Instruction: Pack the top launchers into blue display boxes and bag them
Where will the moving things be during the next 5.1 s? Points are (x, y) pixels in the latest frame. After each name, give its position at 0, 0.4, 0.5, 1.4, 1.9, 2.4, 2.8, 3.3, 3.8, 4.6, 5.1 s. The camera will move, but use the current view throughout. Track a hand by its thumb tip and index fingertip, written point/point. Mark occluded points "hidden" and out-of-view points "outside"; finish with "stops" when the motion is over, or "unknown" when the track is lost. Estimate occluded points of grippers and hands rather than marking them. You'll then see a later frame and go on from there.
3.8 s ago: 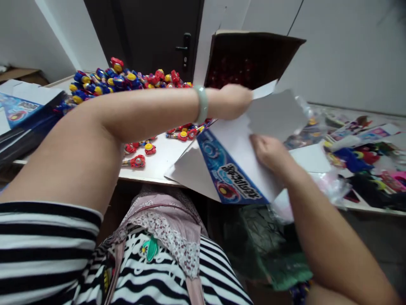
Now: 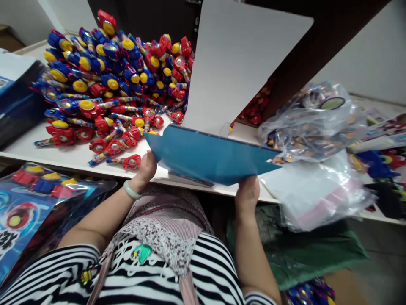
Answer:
blue display box with white lid: (214, 140) (215, 132) (212, 123) (207, 123) (199, 135) (193, 135) (195, 132) stops
red top launcher: hidden hidden hidden hidden hidden hidden (151, 103) (204, 112) (196, 123) (193, 120) (191, 125)
red top launcher: hidden hidden hidden hidden hidden hidden hidden hidden (158, 102) (173, 118) (175, 120)
left hand: (148, 148)/(160, 153) (174, 139)/(179, 145) (174, 136)/(179, 137) (180, 143)/(183, 132) (185, 150)/(186, 147) (159, 119)/(160, 118) (150, 114)/(150, 112) (139, 120)/(132, 117) (156, 118)/(152, 111) (178, 140)/(172, 133) (178, 140)/(173, 134)

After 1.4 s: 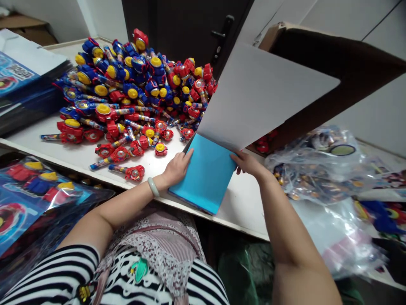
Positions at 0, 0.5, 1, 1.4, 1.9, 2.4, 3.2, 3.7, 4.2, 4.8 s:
blue display box with white lid: (219, 148) (208, 158) (204, 158) (205, 155) stops
red top launcher: hidden hidden hidden (165, 115) (217, 137) (206, 144) (203, 140) (200, 144) stops
red top launcher: hidden hidden hidden hidden hidden (173, 118) (184, 135) (186, 137) (190, 147) (194, 159)
left hand: (187, 161)/(192, 151) (190, 169)/(191, 165) (170, 134)/(171, 133) (162, 126)/(161, 124) (149, 129)/(143, 126) (168, 133)/(165, 125) (185, 158)/(180, 150) (186, 158)/(181, 151) (168, 146)/(171, 140) (151, 135)/(153, 131)

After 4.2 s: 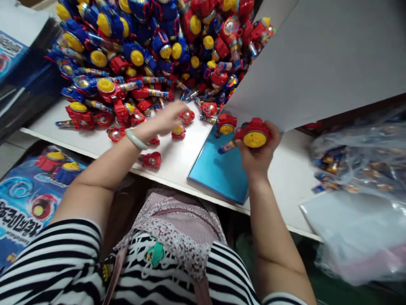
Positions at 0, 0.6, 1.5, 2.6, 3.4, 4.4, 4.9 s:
red top launcher: (214, 132) (219, 147) (223, 144) stops
red top launcher: hidden (174, 114) (223, 165) (218, 164) stops
red top launcher: (178, 132) (178, 132) (185, 131) (244, 191) (214, 186) stops
left hand: (186, 132)/(190, 124) (166, 118)/(167, 113) (172, 126)/(182, 121) (198, 170)/(196, 158) (185, 99)/(190, 97) (175, 140)/(181, 143) (161, 78)/(171, 69)

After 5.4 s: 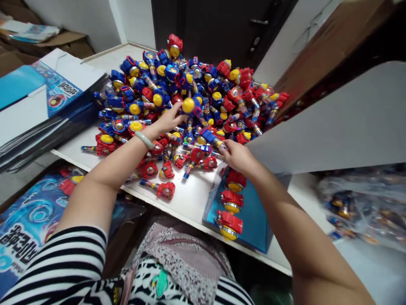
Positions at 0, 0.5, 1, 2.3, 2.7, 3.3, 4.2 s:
blue top launcher: (209, 137) (251, 169) (293, 184) (267, 179) (256, 177) stops
blue top launcher: (192, 105) (233, 139) (258, 133) (244, 161) (244, 161) (323, 192) (273, 189)
left hand: (189, 118)/(189, 111) (253, 161)/(248, 147) (277, 152)/(262, 151) (248, 179)/(243, 163) (243, 175)/(240, 159) (265, 177)/(271, 166) (191, 148)/(192, 147)
right hand: (220, 149)/(219, 146) (253, 196)/(250, 173) (273, 183)/(293, 170) (258, 179)/(270, 166) (246, 182)/(258, 168) (311, 195)/(347, 178) (264, 199)/(272, 178)

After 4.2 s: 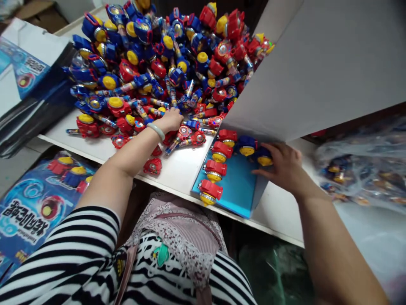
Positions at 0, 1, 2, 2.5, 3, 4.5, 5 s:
blue top launcher: hidden (258, 170) (253, 167) (242, 165) stops
blue top launcher: hidden hidden (210, 122) (279, 144) (278, 177) (265, 173) (265, 173)
left hand: (179, 122)/(181, 121) (202, 105)/(195, 95) (198, 129)/(194, 145) (245, 168)/(230, 170) (189, 121)/(184, 121) (174, 106)/(177, 101) (209, 123)/(209, 125)
right hand: (253, 167)/(262, 144) (246, 170)/(269, 163) (243, 169)/(256, 154) (248, 177)/(321, 142) (270, 183)/(285, 171) (277, 192)/(294, 177) unknown

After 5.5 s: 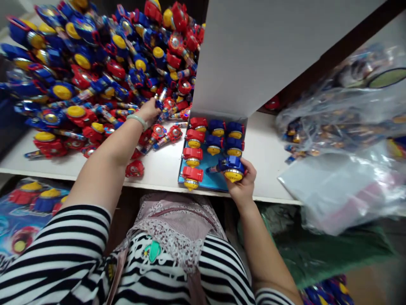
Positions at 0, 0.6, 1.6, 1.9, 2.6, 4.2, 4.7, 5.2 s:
blue top launcher: (231, 169) (228, 170) (231, 173) (235, 171) (218, 162) (213, 163) stops
blue top launcher: hidden (155, 107) (169, 147) (133, 94) (158, 110) (212, 187) stops
red top launcher: hidden hidden hidden hidden hidden (177, 114) (285, 168) (243, 167)
left hand: (163, 113)/(160, 103) (139, 96)/(150, 99) (170, 148)/(176, 142) (146, 110)/(147, 106) (171, 137)/(163, 126) (162, 133)/(166, 135) (156, 141)/(149, 138) (161, 147)/(156, 142)
right hand: (221, 174)/(239, 160) (218, 176)/(233, 161) (221, 178)/(239, 163) (224, 175)/(246, 161) (217, 168)/(221, 152) (228, 184)/(244, 159) (258, 173)/(299, 159) (238, 174)/(249, 159)

